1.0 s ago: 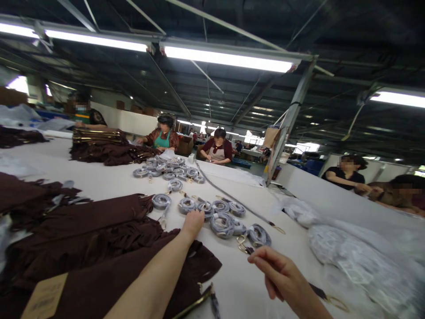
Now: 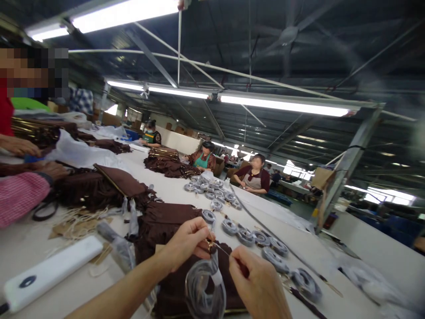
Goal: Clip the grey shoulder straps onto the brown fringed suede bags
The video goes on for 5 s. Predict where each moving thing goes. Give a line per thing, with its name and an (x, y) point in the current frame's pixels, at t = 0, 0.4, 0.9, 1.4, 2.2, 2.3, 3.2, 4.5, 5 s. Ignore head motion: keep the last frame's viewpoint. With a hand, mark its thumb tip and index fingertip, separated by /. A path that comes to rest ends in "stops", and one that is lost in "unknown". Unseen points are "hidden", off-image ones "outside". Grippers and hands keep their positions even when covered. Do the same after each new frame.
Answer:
brown fringed suede bag with paper tag: (179, 284) (179, 284) (179, 284) (179, 284) (199, 276) (201, 278) (205, 273) (204, 276) (207, 279)
coiled grey shoulder strap: (205, 288) (207, 289) outside outside outside outside outside outside outside
left hand: (214, 231)/(208, 237) (214, 242)/(208, 247) (212, 273)/(228, 279) (220, 285)/(237, 260) (179, 263)/(178, 271) (178, 265)/(179, 270) (173, 285)/(184, 280) (177, 283)/(180, 282) (172, 290)/(182, 289)
right hand: (234, 260)/(235, 273) (233, 268)/(232, 280) (232, 261)/(228, 275) (244, 305)/(238, 309) (221, 306)/(225, 316) (219, 317)/outside (186, 283)/(190, 297) (191, 296)/(193, 310) (188, 299)/(188, 310)

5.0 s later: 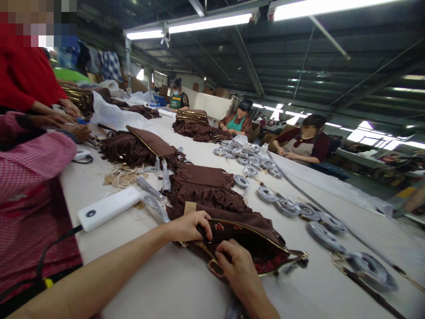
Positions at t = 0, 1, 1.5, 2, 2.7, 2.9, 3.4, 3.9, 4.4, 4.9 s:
brown fringed suede bag with paper tag: (239, 241) (237, 234) (243, 237) (235, 233) stops
coiled grey shoulder strap: (235, 309) (230, 302) (239, 305) (243, 301) (238, 291) (238, 293) (236, 293) (236, 293) stops
left hand: (201, 242)/(212, 244) (198, 233)/(210, 235) (215, 234)/(218, 241) (233, 254)/(238, 262) (234, 251)/(231, 260) (227, 241)/(226, 250) (225, 243)/(224, 253) (224, 245)/(223, 254) (222, 245)/(221, 255) (219, 249)/(228, 235)
right hand: (218, 252)/(217, 261) (214, 241)/(212, 250) (219, 241)/(218, 246) (244, 228)/(239, 237) (236, 230)/(229, 233) (237, 235)/(230, 233) (232, 241)/(230, 247) (229, 241)/(228, 250) (229, 245)/(230, 260) (237, 281)/(238, 280)

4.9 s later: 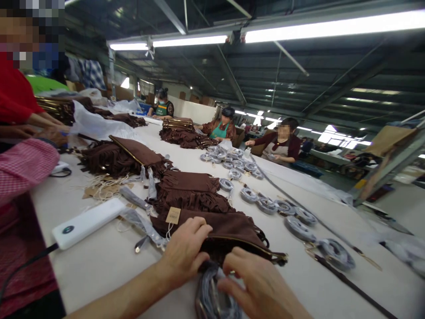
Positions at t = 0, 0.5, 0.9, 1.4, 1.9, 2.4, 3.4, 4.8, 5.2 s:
brown fringed suede bag with paper tag: (216, 232) (220, 239) (216, 237) (216, 238) (220, 240) (216, 242) (218, 238) (144, 153) (144, 153)
coiled grey shoulder strap: (217, 294) (228, 269) hidden hidden hidden hidden hidden hidden hidden
brown fringed suede bag: (190, 190) (190, 190) (190, 190) (190, 190) (190, 190) (190, 190) (190, 190) (190, 183) (205, 160)
left hand: (203, 251)/(211, 237) (203, 241)/(210, 245) (178, 261)/(188, 258) (172, 255)/(178, 264) (162, 257)/(174, 251) (162, 245)/(180, 246) (231, 264)/(230, 260) (191, 189)/(191, 185) (195, 153)/(194, 149)
right hand: (219, 280)/(220, 279) (246, 275)/(234, 270) (243, 264)/(231, 255) (272, 268)/(261, 262) (279, 258)/(279, 267) (287, 269)/(283, 266) (297, 276)/(301, 282) unknown

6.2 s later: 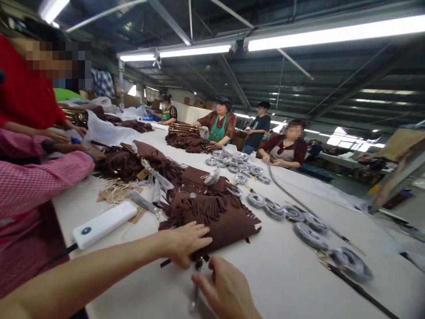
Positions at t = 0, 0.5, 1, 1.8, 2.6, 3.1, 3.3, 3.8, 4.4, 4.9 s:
coiled grey shoulder strap: hidden (207, 194) (210, 192) (236, 264) (239, 289) (234, 281) (234, 280) (233, 272) (234, 271) (242, 274)
left hand: (195, 259)/(214, 240) (197, 256)/(202, 250) (210, 203)/(215, 205) (258, 233)/(247, 241) (249, 247)/(246, 259) (246, 241)/(244, 252) (250, 243)/(249, 255) (243, 233)/(244, 242) (243, 232)/(241, 241) (240, 232)/(235, 237)
right hand: (202, 273)/(209, 274) (232, 257)/(228, 256) (275, 236)/(270, 231) outside (288, 294)/(287, 303) (280, 272)/(265, 272) (261, 244)/(254, 254) (264, 232)/(260, 234) (243, 243)/(246, 250) (243, 240)/(243, 236)

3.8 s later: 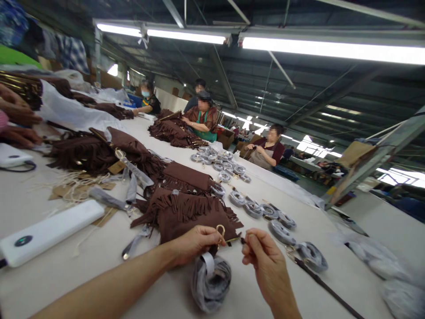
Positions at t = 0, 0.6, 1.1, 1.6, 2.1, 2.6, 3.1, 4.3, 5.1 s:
coiled grey shoulder strap: (211, 282) (212, 281) (220, 281) (212, 280) (210, 275) (217, 288) (222, 271) (222, 271) (224, 277)
left hand: (224, 237)/(223, 246) (224, 236)/(221, 245) (221, 236)/(215, 240) (217, 238)/(214, 245) (197, 243)/(206, 250) (212, 253)/(211, 257) (206, 250)/(211, 248) (218, 243)/(222, 238) (224, 246)/(218, 234)
right hand: (245, 235)/(240, 237) (223, 247)/(226, 254) (223, 243)/(223, 239) (225, 244)/(222, 244) (225, 249)/(222, 251) (228, 249)/(226, 250) (233, 249)/(227, 253) (234, 242)/(234, 242) (229, 242)/(229, 244)

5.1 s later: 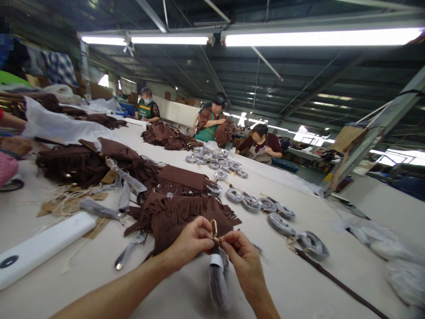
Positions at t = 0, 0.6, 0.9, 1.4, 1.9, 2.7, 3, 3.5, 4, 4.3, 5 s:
brown fringed suede bag: (185, 218) (185, 218) (185, 218) (192, 221) (189, 234) (188, 223) stops
coiled grey shoulder strap: (218, 278) (216, 279) (218, 281) (237, 302) (229, 288) (175, 287) (174, 289) (176, 292) stops
left hand: (218, 246)/(212, 234) (216, 240)/(213, 246) (225, 234)/(222, 244) (186, 248)/(192, 245) (181, 215)/(178, 221) (168, 219)/(175, 212) (159, 228)/(168, 236) (161, 246)/(167, 245) stops
right hand: (222, 241)/(224, 243) (221, 243)/(221, 244) (227, 241)/(222, 239) (239, 236)/(228, 233) (212, 239)/(209, 250) (172, 232)/(170, 244) (170, 236)/(167, 244) (171, 242)/(167, 251) (174, 249)/(172, 254) (173, 247)/(174, 256) (170, 248)/(172, 256)

